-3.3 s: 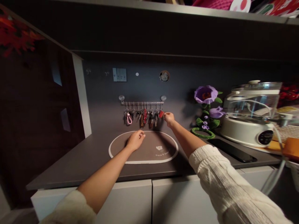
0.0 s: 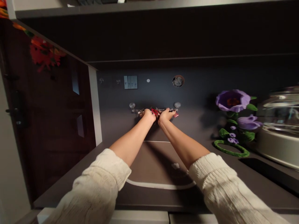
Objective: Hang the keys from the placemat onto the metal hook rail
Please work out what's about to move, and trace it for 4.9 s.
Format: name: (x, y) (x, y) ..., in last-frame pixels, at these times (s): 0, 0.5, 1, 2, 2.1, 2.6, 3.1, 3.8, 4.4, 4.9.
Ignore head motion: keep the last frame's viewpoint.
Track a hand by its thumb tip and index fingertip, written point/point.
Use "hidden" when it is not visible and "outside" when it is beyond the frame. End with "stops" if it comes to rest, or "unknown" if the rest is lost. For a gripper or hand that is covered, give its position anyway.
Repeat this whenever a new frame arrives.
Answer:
keys with pink loop strap: (141, 113) (141, 125) (142, 142) (135, 160) stops
keys with brown leather fob: hidden hidden (144, 152) hidden hidden hidden hidden hidden hidden (140, 148)
keys with red strap: (155, 113) (153, 128) hidden hidden hidden hidden hidden hidden hidden hidden
keys with red tag: (176, 114) (170, 132) (162, 156) (157, 149) stops
keys with black fob: hidden (160, 126) (159, 146) (149, 159) stops
left hand: (149, 107)/(150, 106) (149, 122)/(146, 122) (144, 146)/(145, 139) (131, 124)/(129, 145) (131, 132)/(129, 152) (130, 137)/(127, 157) (138, 132)/(136, 136) (140, 145)/(141, 145) (139, 146)/(140, 147) (138, 141)/(139, 143)
right hand: (159, 107)/(164, 103) (163, 122)/(166, 120) (157, 146)/(157, 142) (167, 130)/(171, 151) (169, 136)/(173, 157) (171, 138)/(174, 158) (148, 133)/(148, 137) (147, 144)/(145, 144) (147, 146)/(144, 146) (146, 146)/(143, 146)

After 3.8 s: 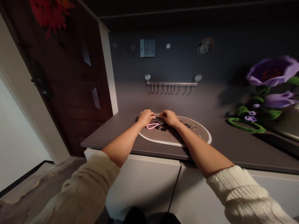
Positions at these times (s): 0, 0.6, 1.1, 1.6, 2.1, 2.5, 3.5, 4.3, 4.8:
keys with brown leather fob: hidden hidden (156, 119) (155, 116) (155, 114) (155, 113) (151, 100) stops
left hand: (155, 116)/(156, 117) (154, 117)/(154, 119) (153, 113)/(154, 115) (151, 109)/(153, 111) (150, 105)/(152, 107) (150, 104)/(152, 106) (142, 106)/(144, 107) (142, 106)/(145, 107) (146, 108)/(149, 109)
right hand: (162, 116)/(160, 117) (161, 118)/(159, 118) (160, 118)/(157, 118) (160, 115)/(158, 115) (159, 109)/(156, 108) (157, 108)/(156, 108) (157, 91)/(156, 91) unknown

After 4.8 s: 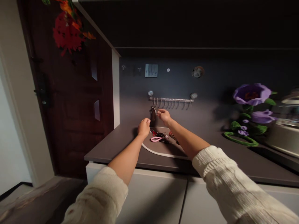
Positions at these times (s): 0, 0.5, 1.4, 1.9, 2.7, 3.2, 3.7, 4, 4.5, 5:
keys with pink loop strap: (156, 139) (156, 139) (156, 139) (156, 139) (159, 138) (159, 136) (157, 137) (158, 136) (161, 133) (163, 133)
left hand: (148, 121)/(151, 122) (149, 127)/(152, 126) (156, 131)/(156, 133) (154, 127)/(154, 129) (152, 123)/(153, 125) (150, 120)/(152, 122) (148, 118)/(149, 120) (148, 119)/(149, 122) (146, 119)/(147, 121) (150, 120)/(151, 122)
right hand: (158, 112)/(158, 110) (161, 125)/(159, 122) (163, 129)/(159, 127) (163, 129)/(159, 127) (163, 128)/(159, 127) (160, 126)/(158, 128) (156, 128)/(157, 128) (157, 127)/(158, 126) (160, 122)/(161, 123) (161, 122)/(162, 122)

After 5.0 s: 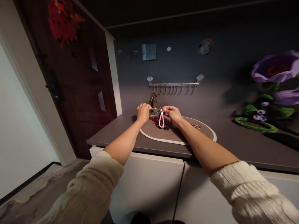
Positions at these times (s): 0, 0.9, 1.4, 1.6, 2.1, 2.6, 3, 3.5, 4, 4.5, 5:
left hand: (150, 107)/(151, 110) (148, 105)/(150, 107) (148, 104)/(149, 107) (149, 104)/(150, 107) (155, 109)/(152, 107) (160, 110)/(159, 108) (161, 110)/(159, 110) (159, 109)/(158, 113) (158, 108)/(159, 110) (157, 107)/(157, 107) (158, 108)/(159, 107)
right hand: (161, 108)/(163, 109) (160, 107)/(162, 110) (157, 113)/(157, 113) (157, 113)/(156, 113) (157, 112)/(159, 113) (159, 111)/(160, 112) (158, 111)/(159, 113) (156, 111)/(157, 113) (159, 110)/(158, 110) stops

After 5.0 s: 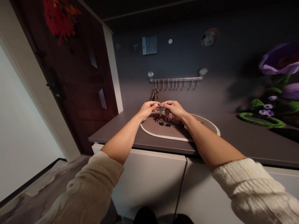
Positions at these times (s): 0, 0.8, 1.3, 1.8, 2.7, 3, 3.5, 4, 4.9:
keys with pink loop strap: (167, 114) (167, 115) (167, 115) (164, 111) (160, 111) (159, 111) (159, 112) (159, 112) (161, 110)
left hand: (159, 104)/(160, 103) (158, 106)/(159, 102) (159, 106)/(160, 104) (162, 106)/(161, 107) (159, 107)/(159, 110) (159, 107)/(160, 109) (160, 107)/(158, 109) (161, 108)/(158, 111) (157, 107)/(156, 107)
right hand: (161, 105)/(160, 106) (160, 105)/(160, 106) (161, 107)/(161, 108) (159, 107)/(161, 110) stops

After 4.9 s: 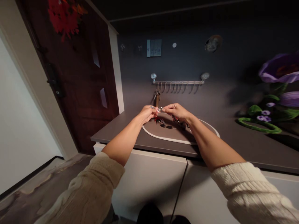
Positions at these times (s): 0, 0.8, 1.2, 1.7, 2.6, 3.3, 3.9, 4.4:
keys with pink loop strap: (163, 112) (168, 115) (168, 115) (169, 114) (166, 114) (167, 116) (170, 118) (170, 115)
left hand: (159, 108)/(158, 109) (154, 106)/(154, 105) (156, 106)/(156, 105) (158, 108)/(159, 105) (159, 112)/(162, 108) (164, 112)/(162, 112) (163, 109)/(162, 109) (158, 106)/(159, 105)
right hand: (163, 110)/(162, 112) (164, 110)/(162, 107) (164, 111)/(164, 106) (166, 108)/(162, 107) (164, 111)/(163, 110) (164, 113)/(164, 113) (164, 112)/(166, 113) (165, 108)/(166, 110)

